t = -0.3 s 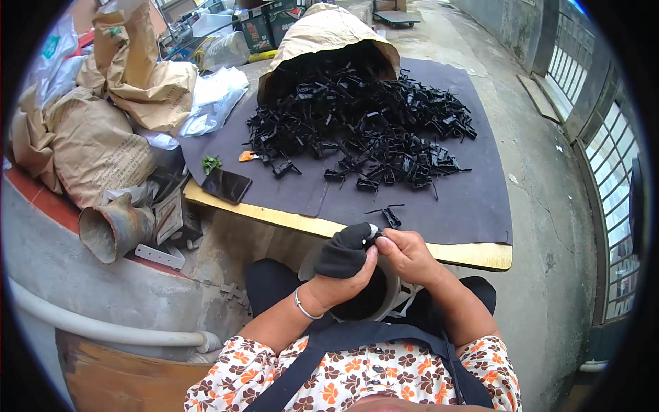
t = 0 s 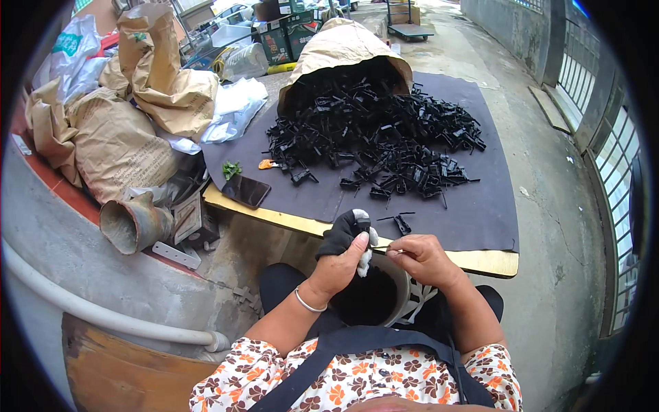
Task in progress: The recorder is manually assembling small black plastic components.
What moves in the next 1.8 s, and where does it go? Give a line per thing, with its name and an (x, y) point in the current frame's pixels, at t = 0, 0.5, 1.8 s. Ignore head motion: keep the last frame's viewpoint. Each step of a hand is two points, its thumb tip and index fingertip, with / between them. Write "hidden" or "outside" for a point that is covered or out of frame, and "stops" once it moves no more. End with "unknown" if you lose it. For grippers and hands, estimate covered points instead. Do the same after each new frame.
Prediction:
small black plastic component: (364, 226) (381, 237) hidden
thin metal strip: (385, 249) (402, 251) (431, 221)
left hand: (367, 237)/(369, 223) (382, 248)/(385, 227) (361, 293)/(368, 271)
right hand: (390, 256)/(389, 248) (399, 255)/(400, 251) (430, 224)/(436, 203)

